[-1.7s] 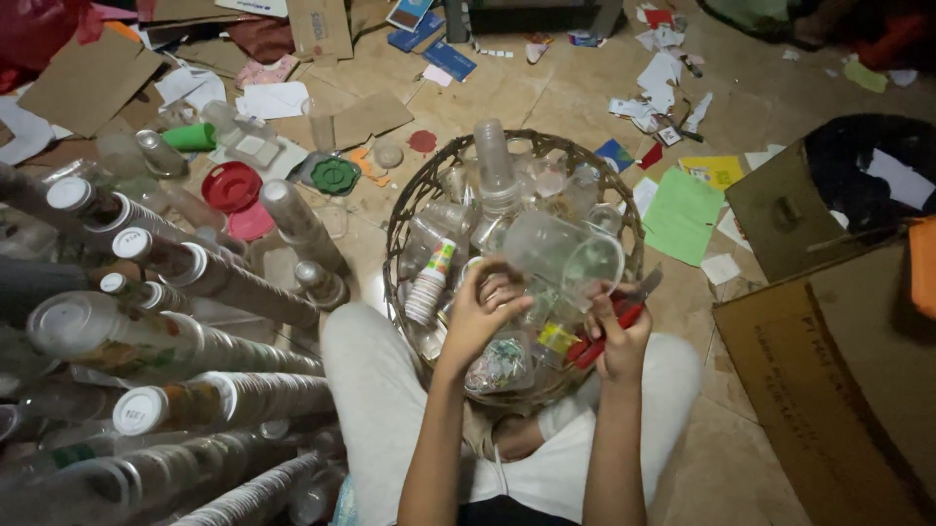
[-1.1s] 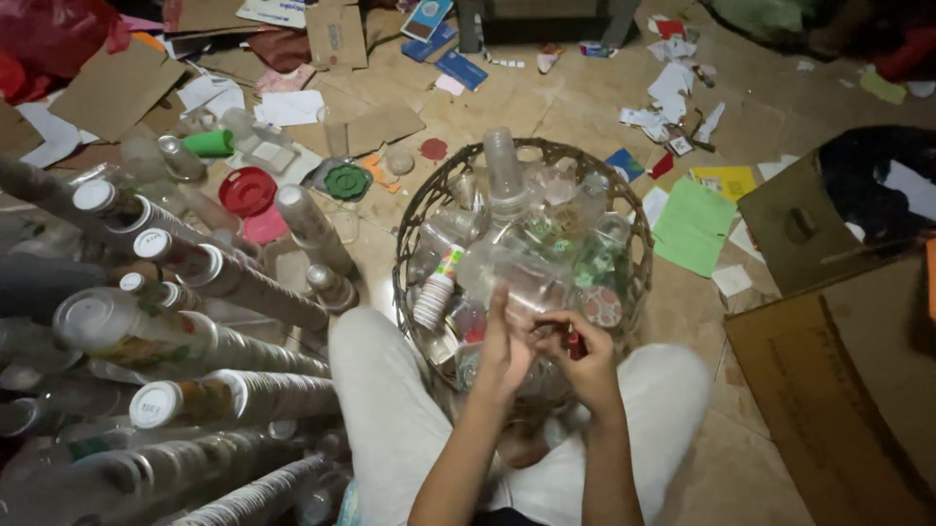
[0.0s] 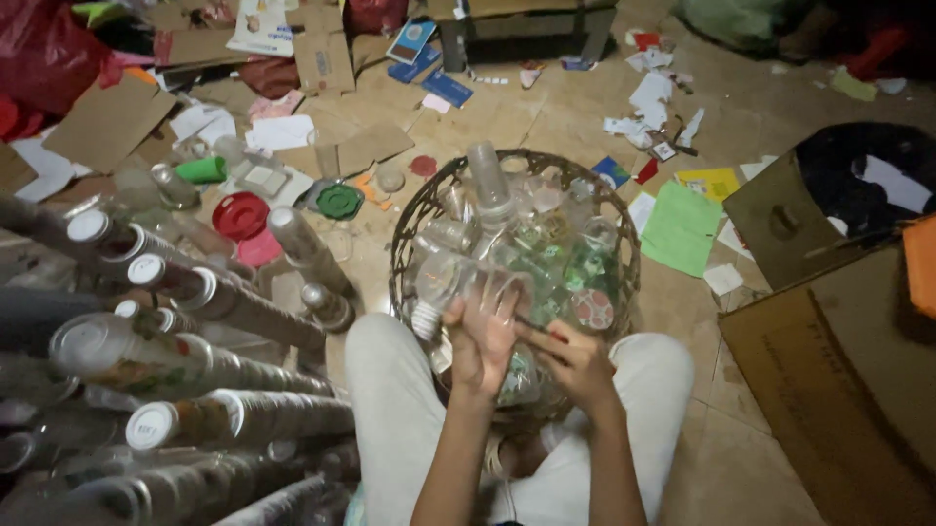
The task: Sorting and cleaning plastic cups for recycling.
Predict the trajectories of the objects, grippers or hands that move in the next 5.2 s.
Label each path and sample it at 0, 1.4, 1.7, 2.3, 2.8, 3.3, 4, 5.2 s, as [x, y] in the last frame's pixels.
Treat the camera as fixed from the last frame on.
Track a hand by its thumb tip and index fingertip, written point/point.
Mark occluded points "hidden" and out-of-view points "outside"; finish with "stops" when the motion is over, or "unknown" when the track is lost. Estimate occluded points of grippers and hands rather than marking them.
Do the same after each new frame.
clear plastic cup: [472, 289] [466, 300] [463, 311] [462, 305] [461, 310] [458, 313] [452, 301] [428, 318]
red-handled knife: [547, 339] [543, 351] [530, 375] [535, 352] [548, 343] [545, 347] [531, 355] [516, 365]
left hand: [457, 304]/[483, 273] [449, 313]/[461, 276] [436, 337]/[469, 275] [448, 310]/[476, 279] [451, 324]/[473, 316] [447, 309]/[474, 291] [426, 316]/[465, 282] [399, 329]/[443, 279]
right hand: [536, 356]/[519, 326] [530, 357]/[516, 333] [513, 380]/[498, 359] [514, 368]/[498, 341] [527, 355]/[516, 326] [523, 364]/[509, 335] [514, 355]/[506, 327] [496, 372]/[492, 327]

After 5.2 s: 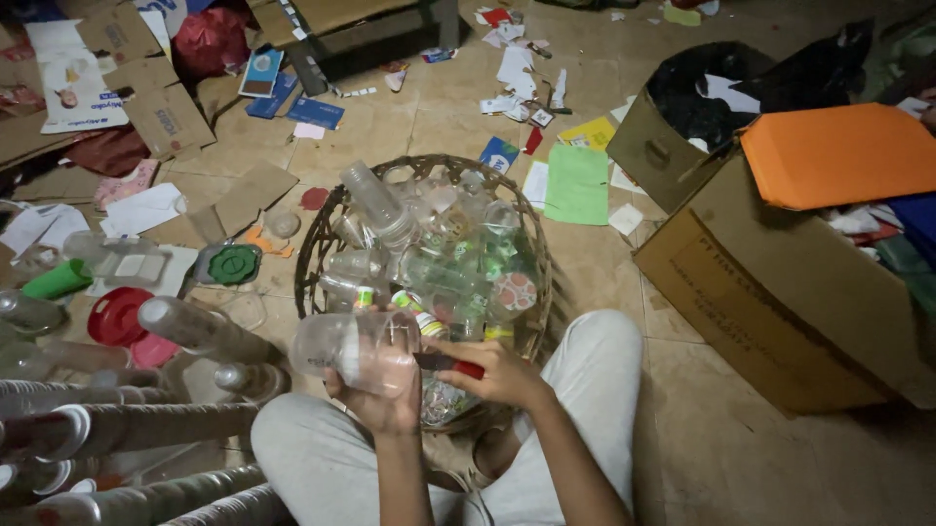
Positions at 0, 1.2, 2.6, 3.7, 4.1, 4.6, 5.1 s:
clear plastic cup: [355, 351] [361, 348] [359, 352] [370, 345] [379, 346] stops
red-handled knife: [458, 367] [455, 367] [455, 372] [464, 373] [477, 368] [486, 358] [485, 365]
left hand: [326, 373]/[361, 307] [338, 369]/[362, 309] [331, 373]/[364, 311] [332, 373]/[367, 312] [342, 372]/[379, 310] [359, 373]/[385, 311] [364, 368]/[394, 313]
right hand: [441, 380]/[424, 338] [440, 377]/[422, 355] [439, 381]/[419, 351] [450, 385]/[431, 359] [460, 380]/[440, 359] [471, 371]/[455, 350] [475, 375]/[455, 352]

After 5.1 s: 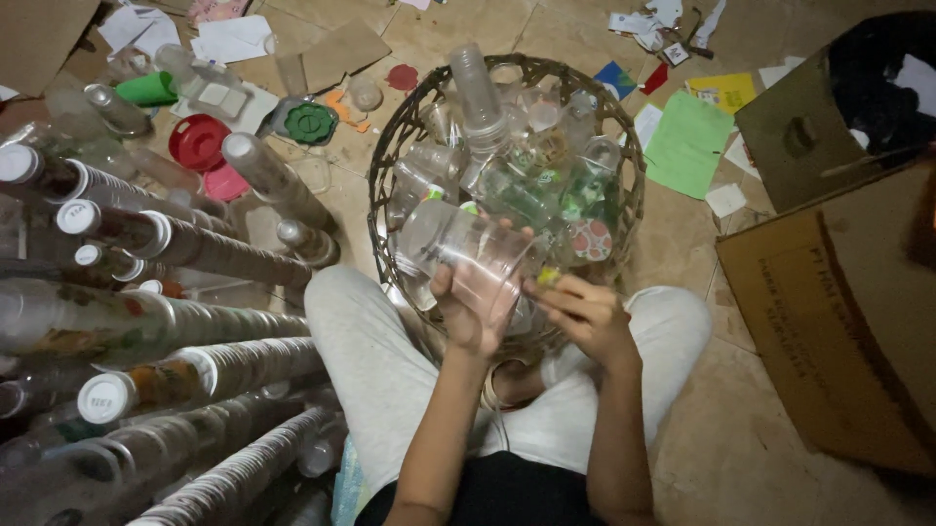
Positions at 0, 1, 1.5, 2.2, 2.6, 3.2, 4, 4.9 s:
clear plastic cup: [468, 254] [484, 255] [470, 255] [456, 255] [454, 256] [448, 253] stops
red-handled knife: [562, 300] [583, 280] [561, 296] [551, 303] [550, 300] [540, 297] stops
left hand: [450, 264]/[487, 217] [464, 250]/[510, 229] [454, 262]/[490, 221] [438, 255]/[463, 213] [426, 253]/[465, 213] [424, 241]/[457, 212] stops
right hand: [546, 306]/[535, 277] [558, 290]/[554, 261] [540, 307]/[532, 284] [528, 306]/[519, 279] [527, 305]/[519, 279] [522, 301]/[514, 273] [520, 303]/[518, 263] [520, 305]/[509, 277]

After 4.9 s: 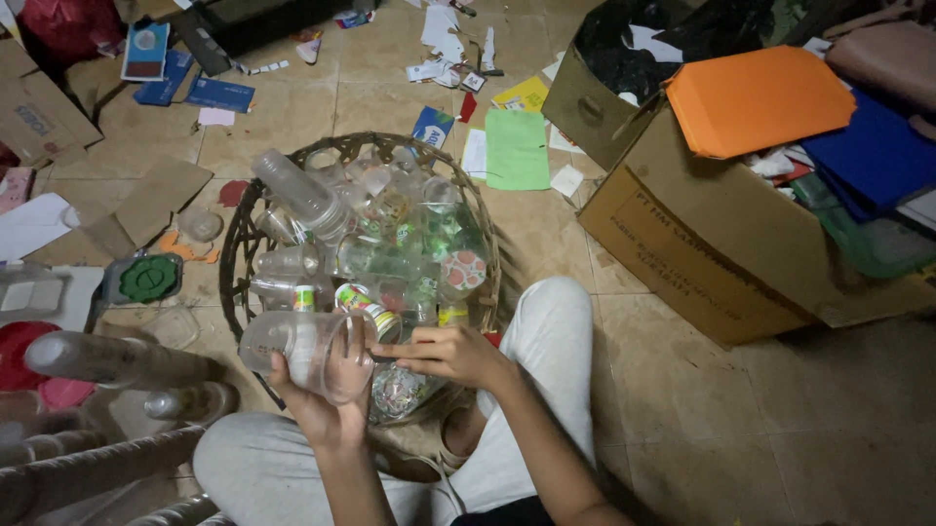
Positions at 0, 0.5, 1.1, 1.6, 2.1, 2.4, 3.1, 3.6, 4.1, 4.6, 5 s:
clear plastic cup: [307, 352] [309, 351] [310, 358] [289, 365] [282, 366] [262, 380] [293, 367] [334, 357] [339, 358] [343, 352] [343, 350]
red-handled knife: [412, 354] [414, 348] [415, 343] [437, 331] [448, 331] [433, 346] [419, 343] [424, 351] [437, 336] stops
left hand: [271, 357]/[308, 311] [269, 359]/[315, 311] [268, 367]/[319, 324] [247, 372]/[302, 330] [239, 386]/[284, 334] [219, 398]/[255, 351] [248, 379]/[300, 337] [300, 370]/[339, 316] [310, 366]/[349, 314] [315, 358]/[353, 313] [317, 356]/[350, 314]
right hand: [404, 368]/[380, 349] [400, 364]/[379, 343] [397, 355]/[381, 333] [425, 336]/[405, 312] [434, 349]/[420, 309] [421, 360]/[416, 336] [402, 366]/[402, 323] [389, 380]/[394, 330] [406, 345]/[409, 328] stops

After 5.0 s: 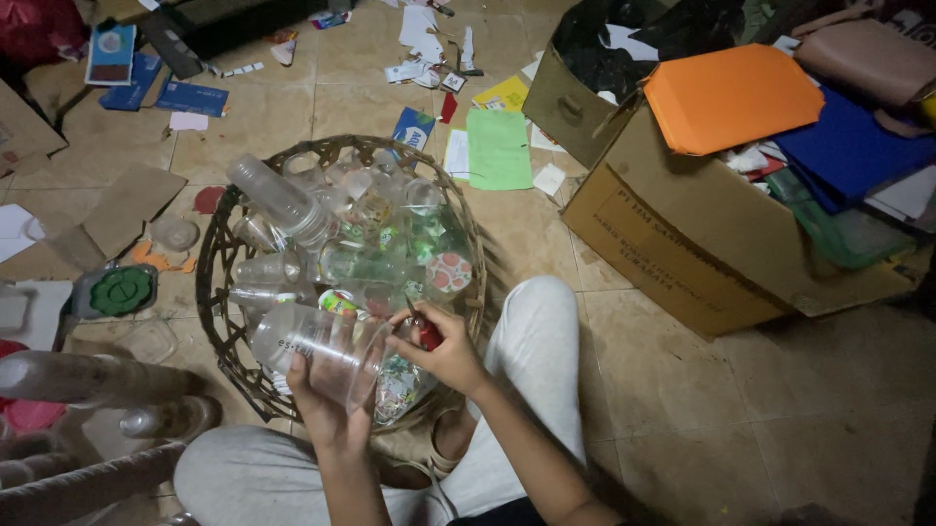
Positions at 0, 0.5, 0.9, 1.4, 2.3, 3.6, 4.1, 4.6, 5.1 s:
clear plastic cup: [323, 351] [323, 354] [327, 351] [324, 345] [305, 363] [311, 350] stops
red-handled knife: [424, 330] [425, 332] [425, 330] [422, 327] [408, 343] [413, 338] stops
left hand: [296, 357]/[330, 313] [295, 360]/[331, 315] [301, 358]/[335, 315] [300, 364]/[326, 311] [262, 384]/[308, 317] [294, 365]/[314, 315] [305, 364]/[317, 316] [308, 362]/[321, 315] [309, 362]/[327, 316]
right hand: [391, 342]/[396, 324] [393, 342]/[395, 328] [394, 337]/[398, 327] [389, 341]/[397, 324] [376, 356]/[380, 337] [382, 352]/[384, 332] [384, 350]/[389, 336] [394, 339]/[393, 332] [385, 346]/[394, 332]

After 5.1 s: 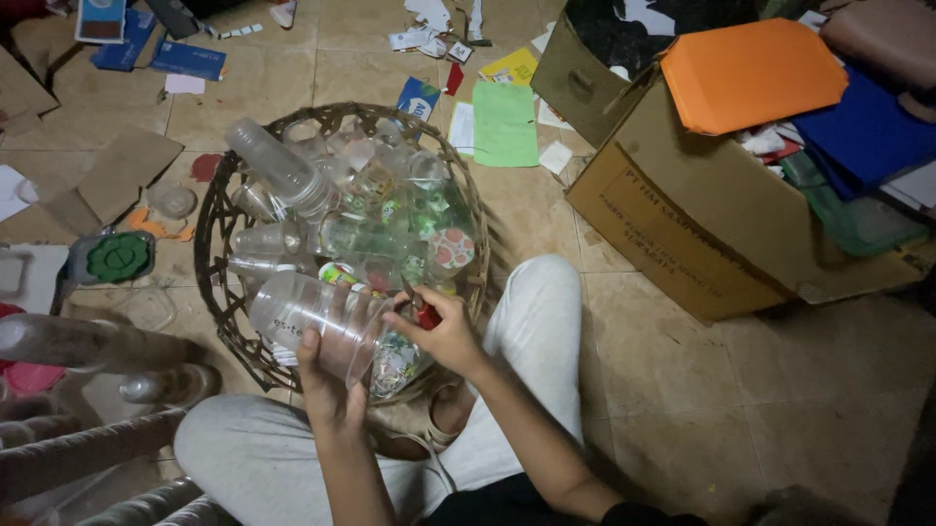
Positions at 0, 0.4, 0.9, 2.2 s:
left hand: [312, 334]/[329, 288] [311, 334]/[326, 289] [302, 337]/[320, 291] [287, 339]/[303, 289]

